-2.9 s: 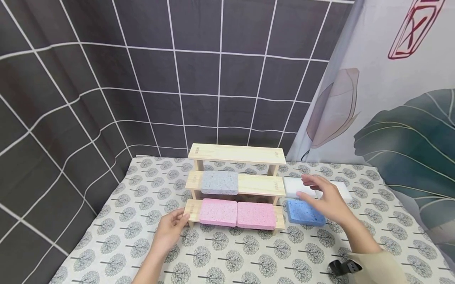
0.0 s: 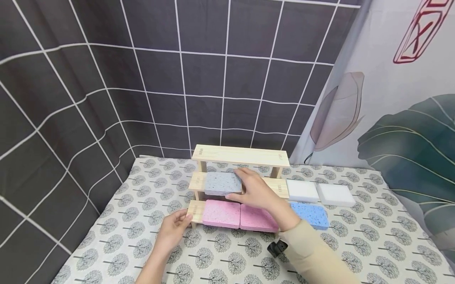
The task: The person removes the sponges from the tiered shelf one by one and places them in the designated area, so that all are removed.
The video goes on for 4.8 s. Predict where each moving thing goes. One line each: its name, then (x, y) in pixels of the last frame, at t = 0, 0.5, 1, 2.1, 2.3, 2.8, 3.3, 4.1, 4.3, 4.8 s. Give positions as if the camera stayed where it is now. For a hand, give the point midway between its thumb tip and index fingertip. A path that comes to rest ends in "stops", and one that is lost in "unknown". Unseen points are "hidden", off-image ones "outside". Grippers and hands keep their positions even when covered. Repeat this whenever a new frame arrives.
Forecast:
gray speckled sponge: (223, 184) (226, 183) (242, 186) (278, 197) (286, 200) (314, 207) (325, 210) (343, 216) (346, 216) (346, 218)
right hand: (232, 182) (232, 184) (247, 186) (286, 198) (294, 202) (321, 209) (333, 213) (351, 219) (356, 219) (358, 219)

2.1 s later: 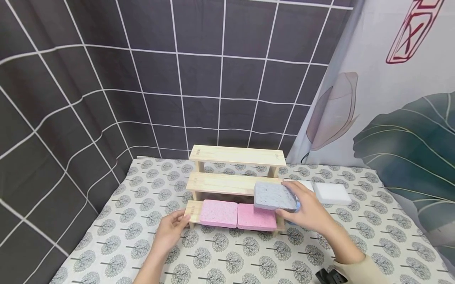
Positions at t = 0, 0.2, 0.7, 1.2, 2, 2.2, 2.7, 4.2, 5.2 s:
gray speckled sponge: (275, 196) (283, 199) (310, 205) (321, 208) (339, 214) (342, 214) (343, 216) stops
right hand: (283, 197) (291, 201) (317, 208) (329, 211) (347, 217) (352, 217) (354, 217) (303, 207) (274, 215)

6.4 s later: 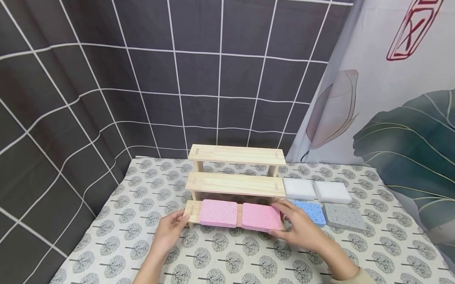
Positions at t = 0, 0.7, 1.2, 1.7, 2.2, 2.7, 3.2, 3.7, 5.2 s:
darker pink sponge: (262, 218) (283, 221) (296, 222) (311, 226) (314, 240) (314, 243) (318, 249) stops
right hand: (274, 219) (295, 224) (309, 226) (324, 231) (325, 244) (324, 245) (315, 224) (285, 213) (227, 216)

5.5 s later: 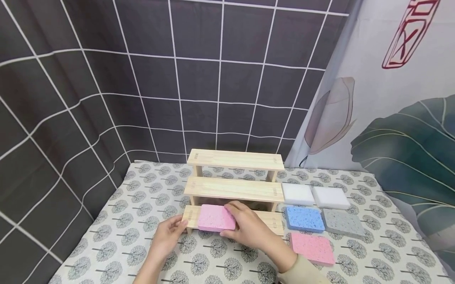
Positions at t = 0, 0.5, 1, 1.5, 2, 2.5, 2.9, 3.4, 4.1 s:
light pink sponge: (217, 218) (221, 220) (231, 222) (249, 223) (265, 225) (279, 228) (293, 229) (310, 234) (338, 242)
right hand: (225, 221) (229, 222) (239, 224) (258, 225) (274, 227) (288, 231) (303, 233) (319, 240) (348, 247)

